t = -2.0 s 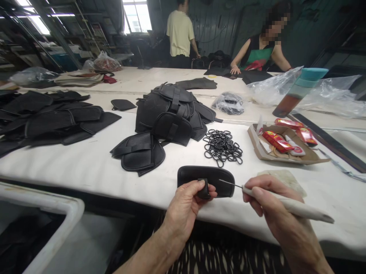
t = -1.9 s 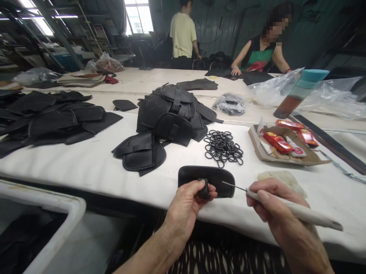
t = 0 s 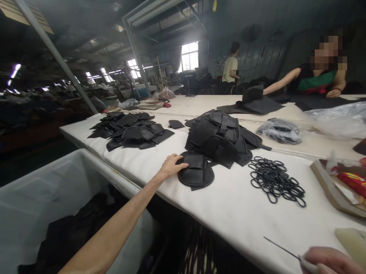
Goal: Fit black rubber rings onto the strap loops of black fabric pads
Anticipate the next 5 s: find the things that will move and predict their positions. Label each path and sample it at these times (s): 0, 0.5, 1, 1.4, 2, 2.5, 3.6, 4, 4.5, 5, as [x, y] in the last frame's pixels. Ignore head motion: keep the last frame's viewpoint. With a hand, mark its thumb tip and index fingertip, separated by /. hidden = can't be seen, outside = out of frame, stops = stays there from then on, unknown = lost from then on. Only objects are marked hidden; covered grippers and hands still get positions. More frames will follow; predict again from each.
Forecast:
white-handled awl: hidden hidden hidden [357, 262] [269, 192] [286, 199] [297, 198] [299, 196] [290, 199] [285, 209]
black fabric pad with strap: [193, 168] [214, 188] [211, 185] [209, 181] [212, 180] [205, 189] [249, 220] [247, 218] [251, 222] [251, 222]
black fabric pad with strap: [205, 179] [230, 201] [229, 200] [233, 197] [233, 197] [233, 197] hidden hidden hidden hidden
black rubber ring: hidden hidden hidden hidden hidden hidden [281, 195] [279, 201] [272, 199] [259, 192]
left hand: [188, 165]/[186, 160] [201, 174]/[196, 173] [206, 165]/[197, 164] [201, 164]/[197, 158] [213, 163]/[207, 149] [209, 160]/[210, 160] [268, 198]/[278, 208] [267, 198]/[280, 210] [264, 199]/[273, 188] [258, 193]/[263, 190]

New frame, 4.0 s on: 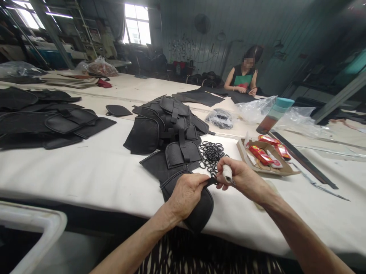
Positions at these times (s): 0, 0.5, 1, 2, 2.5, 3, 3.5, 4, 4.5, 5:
white-handled awl: [228, 173] [222, 176] [219, 186] [204, 246] [226, 227] [212, 220] [211, 219] [220, 198] [221, 189] [220, 190]
black fabric pad with strap: [193, 202] [196, 205] [196, 206] [189, 201] [189, 195] [188, 196] [189, 196] [187, 197] [189, 192] [189, 192]
black rubber ring: [215, 180] [211, 180] [202, 177] hidden hidden hidden hidden hidden hidden hidden
left hand: [207, 181]/[216, 187] [206, 181]/[212, 170] [201, 177]/[206, 173] [196, 194]/[201, 201] [199, 189]/[206, 197] [196, 196]/[207, 202] [199, 201]/[206, 212] [194, 197]/[202, 209] [194, 195]/[197, 200] [194, 193]/[198, 202]
right hand: [221, 179]/[219, 174] [220, 181]/[216, 175] [207, 180]/[213, 176] [202, 231]/[192, 242] [209, 206]/[210, 205] [203, 203]/[205, 205] [202, 202]/[205, 204] [206, 189]/[210, 187] [204, 184]/[211, 182] [203, 186]/[210, 182]

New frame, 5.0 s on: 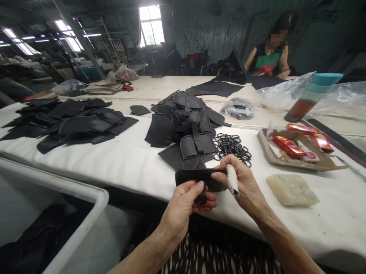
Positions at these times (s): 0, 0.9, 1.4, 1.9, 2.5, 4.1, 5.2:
white-handled awl: [232, 179] [232, 174] [232, 173] [232, 174] [364, 223] [338, 213] [246, 190]
left hand: [205, 181]/[210, 189] [206, 182]/[211, 190] [207, 182]/[212, 188] [206, 180]/[210, 187] [202, 176]/[205, 178] [204, 177]/[209, 178] [206, 178]/[213, 182]
right hand: [214, 174]/[222, 171] [215, 172]/[222, 169] [215, 171]/[223, 169] [217, 171]/[224, 167] [328, 205]/[315, 198] [333, 202]/[332, 210] [224, 180]/[225, 187]

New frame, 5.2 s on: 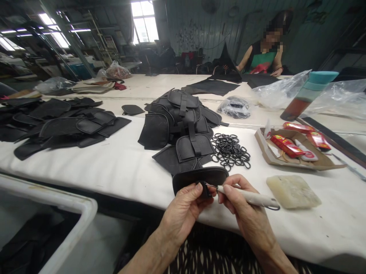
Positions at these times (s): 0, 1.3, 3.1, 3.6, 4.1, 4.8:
white-handled awl: [249, 197] [237, 229] [236, 214] [240, 221] [237, 180] [229, 189]
black fabric pad with strap: [200, 180] [200, 183] [104, 124] stops
black fabric pad with strap: [194, 148] [194, 148] [194, 148] [197, 145] [197, 148] [195, 178]
left hand: [204, 185]/[212, 188] [202, 184]/[208, 188] [157, 151]/[159, 149] [196, 140]/[191, 140] [190, 134]/[187, 140] [195, 156]/[195, 160]
right hand: [225, 186]/[226, 193] [220, 206]/[206, 199] [223, 212]/[219, 208] [228, 206]/[225, 204] [233, 171]/[229, 170] [224, 175]/[223, 181]

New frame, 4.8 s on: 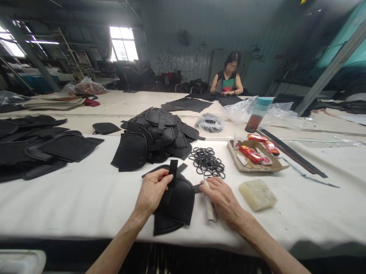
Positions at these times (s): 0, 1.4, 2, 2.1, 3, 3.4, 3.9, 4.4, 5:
white-handled awl: [209, 204] [204, 191] [208, 187] [203, 191] [197, 206] [205, 195] [208, 197] [192, 269] [204, 238]
black fabric pad with strap: [176, 198] [165, 209] [184, 226] [183, 226] [184, 226] [187, 221] [184, 213] [181, 218] [181, 210]
black rubber ring: hidden hidden [200, 175] [193, 177] [187, 188] [187, 190] hidden hidden hidden
left hand: [174, 175]/[175, 179] [164, 176]/[168, 176] [185, 192]/[188, 199] [185, 193]/[188, 202] [186, 192]/[189, 181] [186, 190]/[188, 186] [178, 197]/[186, 220] [189, 211]/[190, 217] [184, 208]/[194, 214]
right hand: [203, 190]/[203, 197] [208, 182]/[202, 186] [206, 176]/[203, 176] [202, 179]/[198, 180] [195, 192]/[191, 195] [193, 188]/[197, 186] [195, 188]/[200, 187] [188, 243]/[182, 262] [194, 219]/[198, 221]

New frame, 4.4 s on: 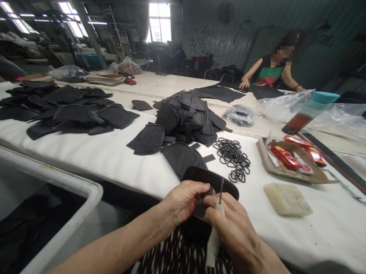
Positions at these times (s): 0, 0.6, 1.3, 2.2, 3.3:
white-handled awl: [216, 232] [225, 214] [223, 210] [244, 195] [225, 188]
black fabric pad with strap: [209, 190] [207, 186] [206, 186] [205, 187] [204, 184]
right hand: [213, 212]/[206, 224] [217, 196]/[220, 199] [216, 195]/[221, 199] [225, 181]/[234, 183] [215, 184]/[223, 175]

